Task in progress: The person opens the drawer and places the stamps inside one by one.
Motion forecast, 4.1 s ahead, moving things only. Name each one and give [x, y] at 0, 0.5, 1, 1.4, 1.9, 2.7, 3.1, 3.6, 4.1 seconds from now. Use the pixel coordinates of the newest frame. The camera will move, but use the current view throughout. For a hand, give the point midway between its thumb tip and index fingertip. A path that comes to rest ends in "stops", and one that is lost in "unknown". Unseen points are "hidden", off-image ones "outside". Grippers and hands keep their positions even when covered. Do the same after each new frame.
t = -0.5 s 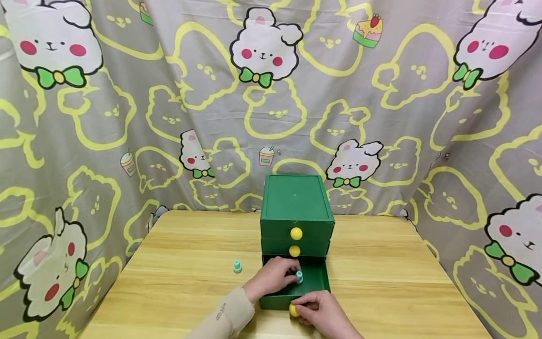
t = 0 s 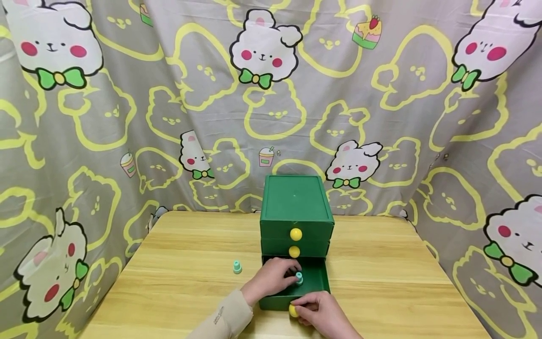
small teal stamp: [237, 268] [237, 268] [237, 268] [237, 268] [237, 268] [239, 269] [240, 270] [241, 269] [249, 271]
left hand: [301, 278] [292, 273] [259, 253] [232, 245] [232, 256] [239, 271] [241, 272] [242, 270] [251, 272]

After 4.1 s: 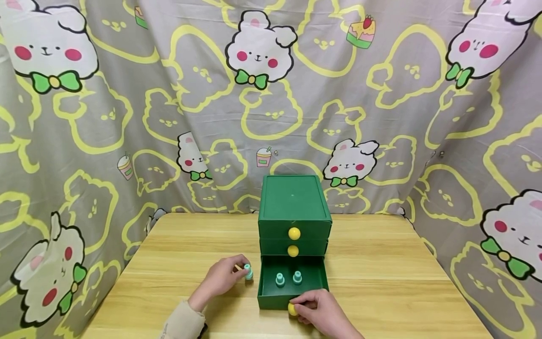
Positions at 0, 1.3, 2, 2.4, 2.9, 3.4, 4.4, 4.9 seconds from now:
small teal stamp: [248, 271] [257, 270] [281, 273] [296, 272] [305, 274] [309, 276] [310, 281] [310, 281]
left hand: [250, 273] [259, 272] [283, 274] [299, 276] [309, 277] [312, 279] stops

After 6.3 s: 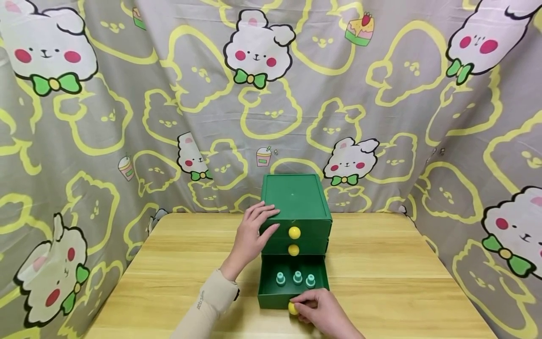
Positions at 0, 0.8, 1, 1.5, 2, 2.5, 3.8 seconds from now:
small teal stamp: [297, 277] [297, 274] [297, 272] [297, 268] [296, 264] [297, 259] hidden
small teal stamp: [310, 281] [310, 277] [310, 275] [309, 271] [309, 266] [308, 261] hidden
green drawer with yellow knob: [293, 290] [293, 286] [293, 285] [293, 280] [293, 275] [293, 271] [293, 268]
small teal stamp: [280, 278] [280, 275] [280, 273] [280, 269] [280, 264] [280, 260] hidden
right hand: [293, 309] [292, 304] [291, 303] [291, 298] [291, 291] [291, 283] [290, 278]

